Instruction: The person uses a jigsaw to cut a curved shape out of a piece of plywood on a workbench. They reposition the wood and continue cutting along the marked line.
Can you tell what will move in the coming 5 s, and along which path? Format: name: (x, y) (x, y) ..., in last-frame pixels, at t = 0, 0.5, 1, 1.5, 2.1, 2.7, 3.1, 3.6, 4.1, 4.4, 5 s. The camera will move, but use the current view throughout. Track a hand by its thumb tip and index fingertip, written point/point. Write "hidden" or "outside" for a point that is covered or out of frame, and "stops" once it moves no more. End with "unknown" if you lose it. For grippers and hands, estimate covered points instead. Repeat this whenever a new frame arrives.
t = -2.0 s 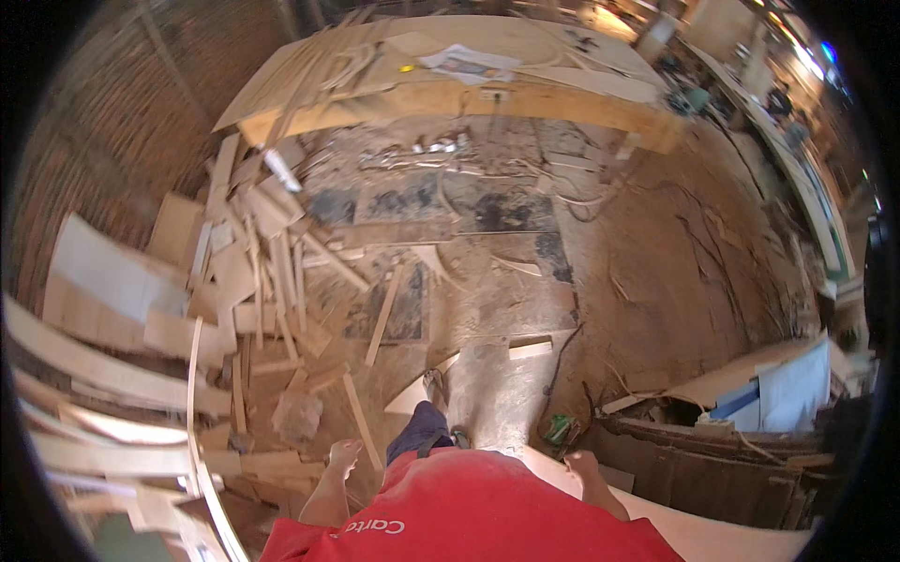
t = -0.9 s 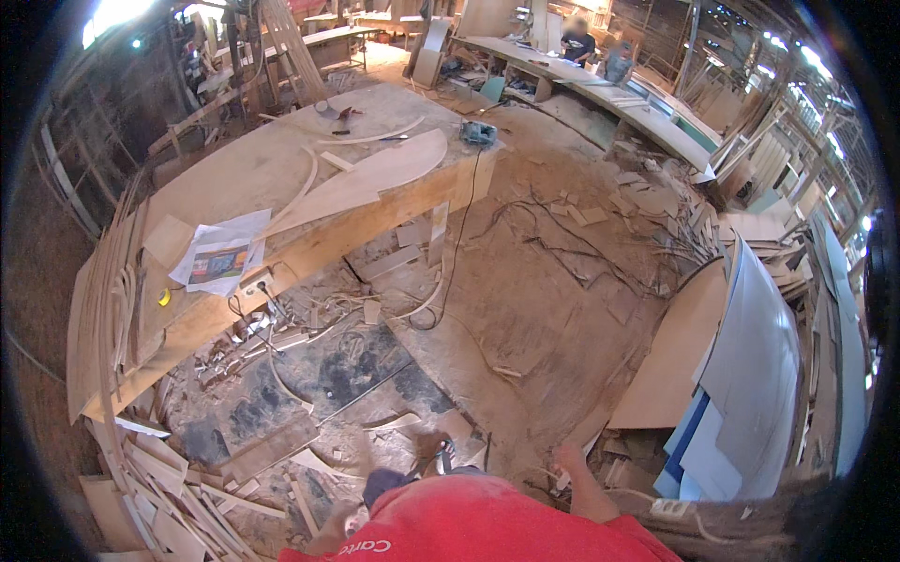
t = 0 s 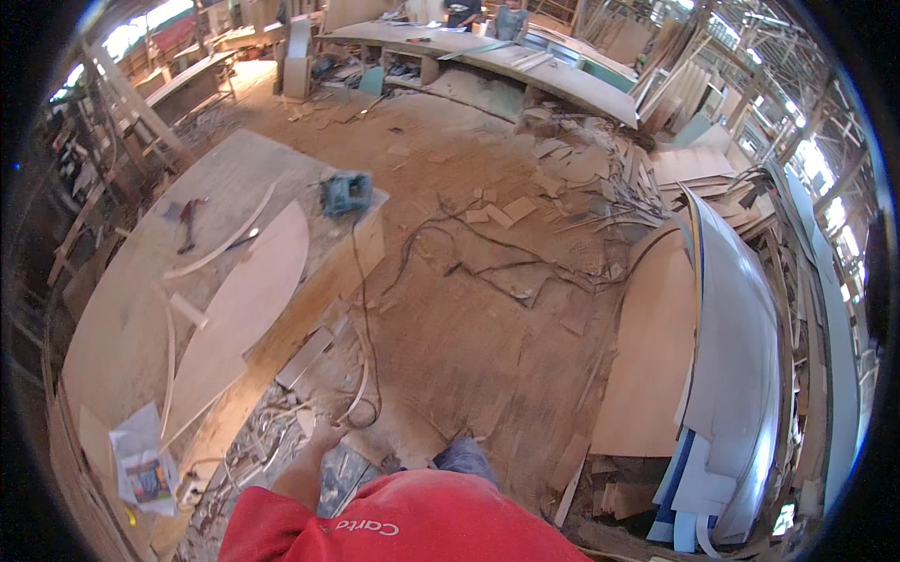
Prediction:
left hand: (346, 428)/(339, 428) (403, 369)/(397, 379) (409, 325)/(402, 329) (417, 277)/(412, 281) (462, 274)/(459, 284) (437, 282)/(431, 293) stops
right hand: (532, 513)/(535, 512) (576, 362)/(577, 364) (545, 326)/(546, 328) (551, 268)/(552, 269) (532, 230)/(532, 233) (533, 239)/(535, 245) stops

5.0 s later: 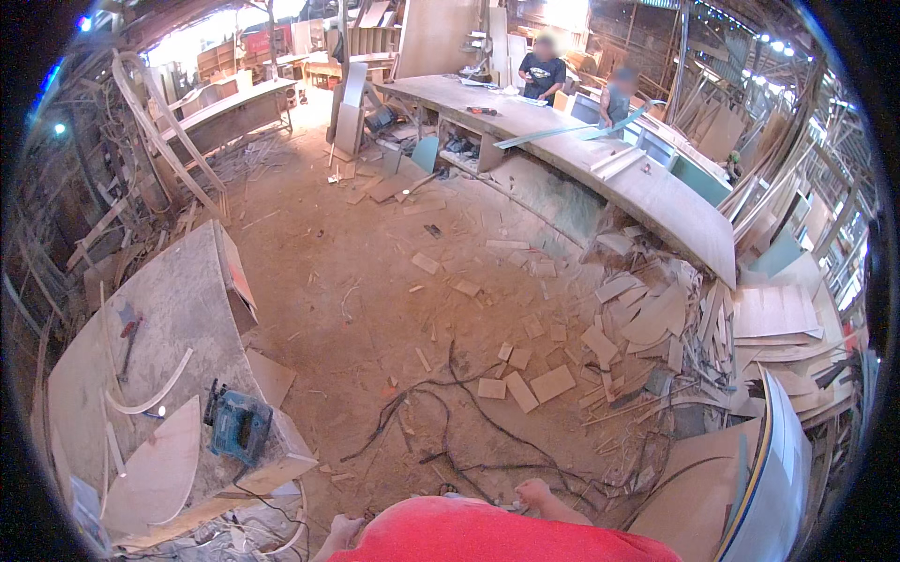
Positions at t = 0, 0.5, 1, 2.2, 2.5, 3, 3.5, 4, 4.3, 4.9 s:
leaf-shaped plywood piece: (153, 472) (153, 472) (153, 472) (153, 472) (153, 472) (153, 472) (157, 491) (157, 483) (159, 476) (167, 492)
left hand: (365, 520)/(358, 522) (367, 523)/(361, 525) (374, 523)/(368, 526) (390, 534)/(384, 539) (370, 554)/(369, 556) (250, 549)/(261, 552) (186, 514)/(199, 523) (184, 522)/(191, 525) (187, 515)/(193, 520) (197, 528)/(199, 533)
right hand: (513, 491)/(516, 495) (513, 492)/(516, 496) (517, 496)/(520, 498) (512, 494)/(514, 494) (455, 443)/(457, 439) (332, 427)/(335, 427) (282, 396)/(292, 405) (268, 404)/(276, 413) (259, 389)/(262, 398) (264, 370)/(271, 374)

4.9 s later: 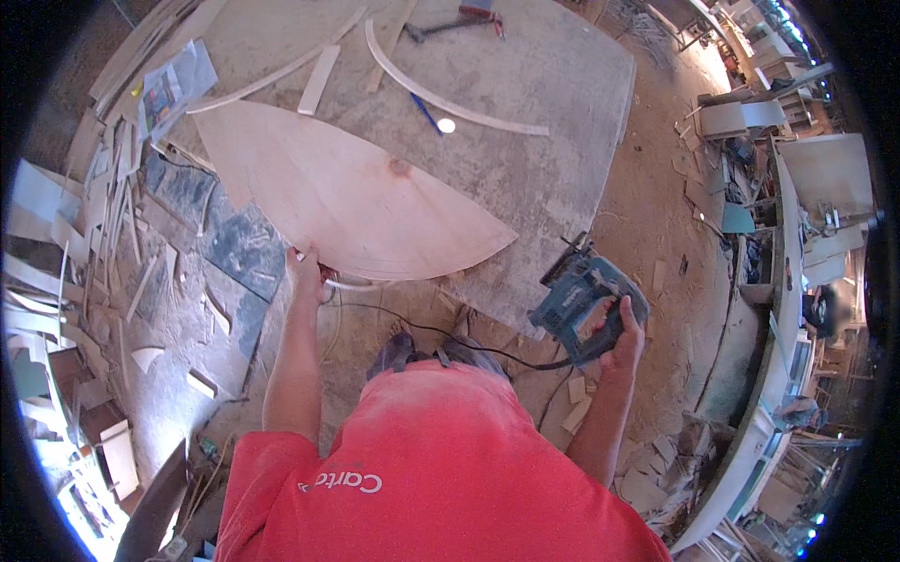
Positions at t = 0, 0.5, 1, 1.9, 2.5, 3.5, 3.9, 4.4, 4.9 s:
blue corded jigsaw: (588, 305) (618, 307) (635, 304) (609, 315) (587, 333) (577, 420) (551, 416) (505, 377) (498, 363)
leaf-shaped plywood piece: (349, 201) (367, 237) (380, 239) (378, 254) (365, 251) (362, 215) (364, 212) (347, 209) (346, 213)
left hand: (316, 240)/(307, 240) (337, 285)/(325, 282) (338, 287)/(326, 283) (388, 301)/(368, 301) (370, 301)/(351, 301) (439, 348)/(467, 297) (452, 324)/(472, 273) (441, 210)/(430, 177) (433, 224)/(412, 189)
right hand: (629, 297)/(620, 298) (652, 300)/(646, 300) (661, 292)/(656, 291) (640, 296)/(639, 282) (603, 324)/(607, 287) (572, 417)/(592, 406) (554, 419)/(575, 405) (511, 390)/(542, 370) (502, 383)/(533, 357)

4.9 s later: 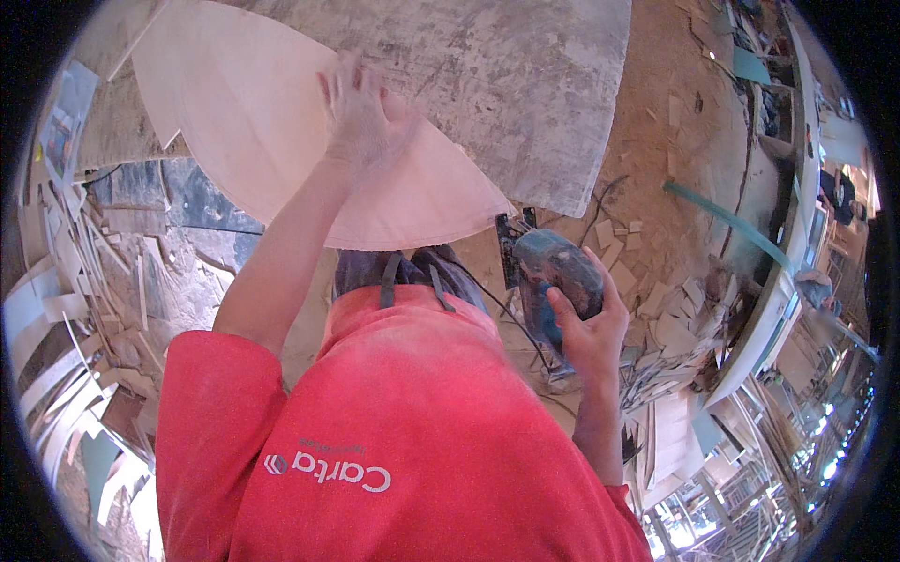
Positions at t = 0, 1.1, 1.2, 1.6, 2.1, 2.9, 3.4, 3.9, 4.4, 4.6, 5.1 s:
blue corded jigsaw: (553, 288) (557, 264) (557, 263) (559, 262) (554, 261) (551, 259) (551, 256) (551, 252) (550, 251) stops
leaf-shaped plywood piece: (288, 133) (349, 167) (348, 167) (346, 167) (339, 163) (334, 155) stops
left hand: (412, 99)/(370, 64) (356, 65)/(316, 40) (356, 66)/(316, 40) (356, 68)/(315, 42) (355, 71)/(315, 44) stops
right hand: (553, 293)/(584, 251) (560, 275)/(587, 235) (559, 274)/(587, 235) (562, 275)/(589, 236) (560, 277)/(589, 235) (555, 275)/(588, 235) (556, 273)/(587, 232) (555, 269)/(586, 227) (554, 268)/(585, 226) stops

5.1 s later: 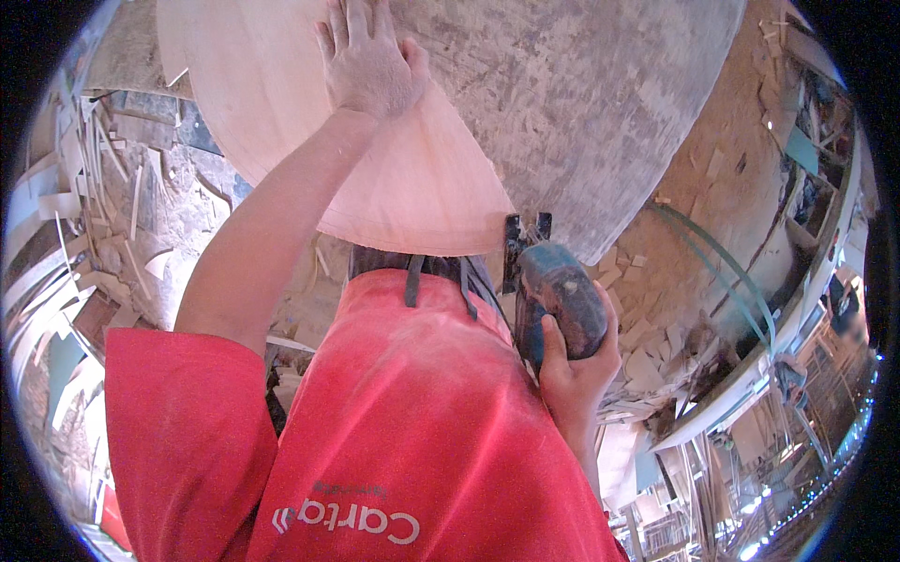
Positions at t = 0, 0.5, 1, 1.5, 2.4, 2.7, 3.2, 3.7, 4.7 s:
blue corded jigsaw: (555, 299) (578, 363) (636, 335) (682, 253) (611, 302) (594, 313) (528, 297) (409, 211) (340, 198)
leaf-shaped plywood piece: (357, 126) (319, 102) (328, 106) (315, 85) (324, 41) (315, 47) (282, 30) (267, 9) (260, 7)
left hand: (405, 43)/outside (420, 38)/outside (293, 126)/(247, 120) (360, 176)/(298, 192) (306, 114)/(279, 116) (314, 139)/(311, 138) (271, 104)/(276, 108) (250, 81)/(253, 86) (272, 69)/(253, 76)
right hand: (551, 319)/(595, 284) (581, 374)/(622, 349) (665, 346)/(697, 313) (701, 265)/(728, 211) (641, 313)/(674, 254) (618, 330)/(662, 262) (546, 326)/(587, 242) (420, 244)/(415, 147) (343, 217)/(328, 138)

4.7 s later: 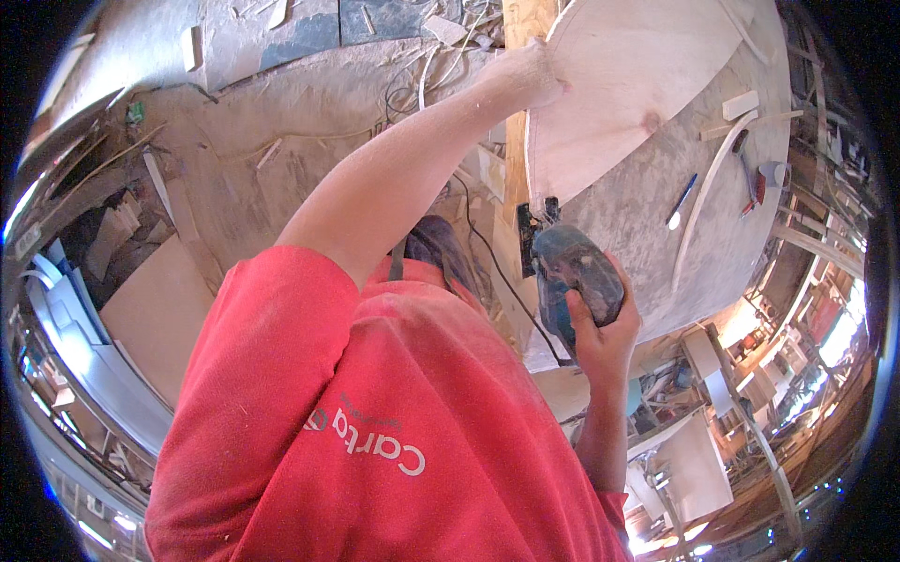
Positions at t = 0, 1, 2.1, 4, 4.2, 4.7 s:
blue corded jigsaw: (572, 278) (572, 278) (571, 274) (568, 265) stops
left hand: (555, 91)/(536, 61) (573, 94)/(538, 62) stops

